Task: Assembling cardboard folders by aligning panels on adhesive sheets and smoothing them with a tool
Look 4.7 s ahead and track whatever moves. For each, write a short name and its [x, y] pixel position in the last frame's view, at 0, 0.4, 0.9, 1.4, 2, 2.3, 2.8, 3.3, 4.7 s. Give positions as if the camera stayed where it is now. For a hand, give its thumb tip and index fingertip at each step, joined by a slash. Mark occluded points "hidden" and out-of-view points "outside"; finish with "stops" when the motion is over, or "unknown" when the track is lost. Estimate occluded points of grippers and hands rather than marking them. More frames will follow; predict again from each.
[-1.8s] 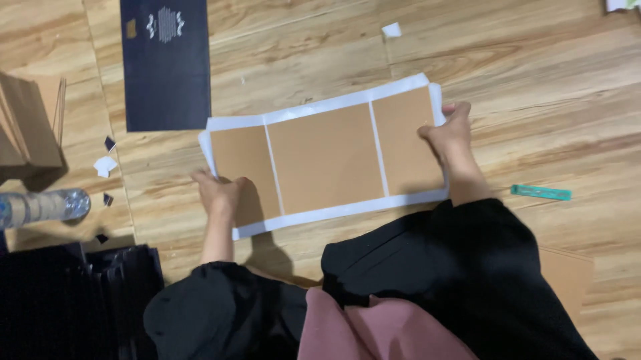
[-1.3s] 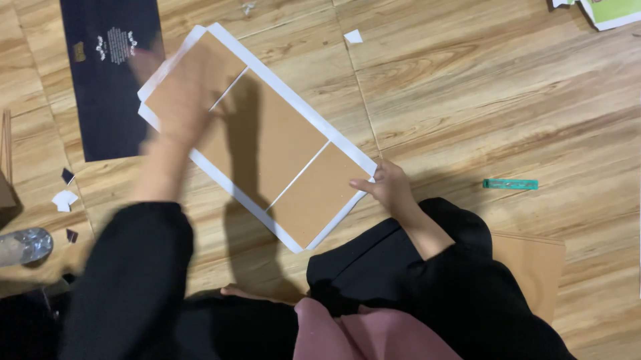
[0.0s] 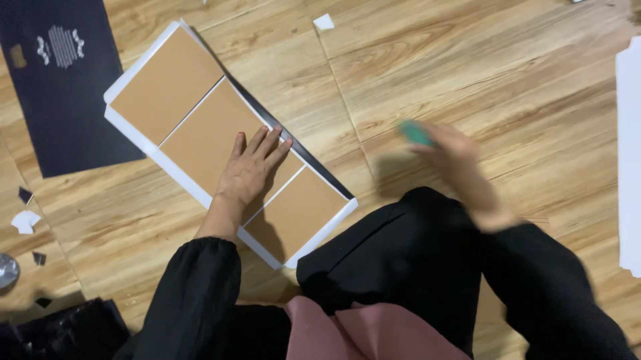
white-edged cover sheet with three cardboard panels: [230, 148] [226, 150] [224, 144] [230, 154] [226, 150] [230, 154] [227, 155] [221, 158] [235, 151]
small green smoothing tool: [421, 136] [336, 192] [330, 194] [307, 152] [283, 141] [297, 149] [244, 66] [222, 63] [211, 43]
left hand: [265, 172]/[289, 144] [271, 161]/[286, 143] [270, 160]/[282, 135] [267, 139]/[268, 108] [245, 127]/[251, 110] [244, 127]/[251, 112] [241, 131]/[246, 112] [236, 127]/[240, 112] [203, 112]/[166, 95]
right hand: [406, 151]/[409, 133] [339, 186]/[336, 179] [323, 195]/[330, 191] [302, 161]/[310, 152] [283, 146]/[286, 136] [304, 159]/[304, 146] [244, 83]/[248, 69] [224, 74]/[224, 64] [209, 45]/[210, 34]

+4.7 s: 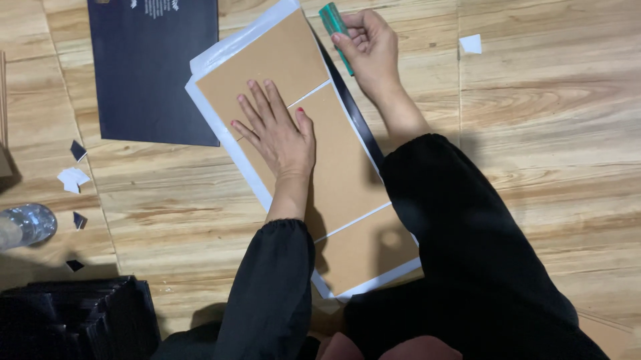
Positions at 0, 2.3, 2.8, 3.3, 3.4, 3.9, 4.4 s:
small green smoothing tool: [339, 37] [319, 15] [319, 15] [319, 15] [345, 1] [344, 90] [322, 15]
left hand: [298, 111]/[265, 83] [300, 112]/[266, 81] [299, 110]/[267, 79] [300, 110]/[268, 78] [300, 110]/[269, 80] [311, 118]/[329, 59] [315, 103]/[319, 60]
right hand: [333, 37]/[339, 25] [308, 39]/[320, 15] unknown

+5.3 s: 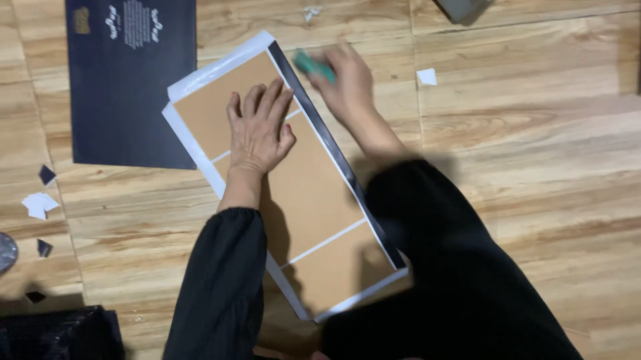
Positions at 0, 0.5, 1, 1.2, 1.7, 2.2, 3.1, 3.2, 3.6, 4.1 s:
white-edged cover sheet with three cardboard panels: [288, 188] [290, 185] [295, 194] [294, 191] [294, 190] [298, 186] [301, 183] [299, 187] [297, 188] [292, 187]
small green smoothing tool: [317, 68] [351, 159] [367, 185] [369, 222] [360, 198] [396, 245] [368, 200] [367, 204] [374, 220] [313, 133]
left hand: [289, 128]/[291, 91] [292, 126]/[292, 96] [331, 181]/[345, 152] [329, 180]/[344, 152] [329, 175]/[340, 156] [334, 172]/[341, 154] [330, 176]/[340, 153] [331, 176]/[340, 154] [330, 177]/[339, 153] [324, 175]/[333, 156]
right hand: [311, 82]/[316, 65] [346, 169]/[352, 156] [360, 190]/[364, 178] [368, 225]/[370, 215] [358, 192]/[364, 173] [395, 256]/[401, 244] [370, 208]/[367, 198] [370, 203]/[368, 191] [375, 219]/[377, 201] [315, 140]/[313, 123]

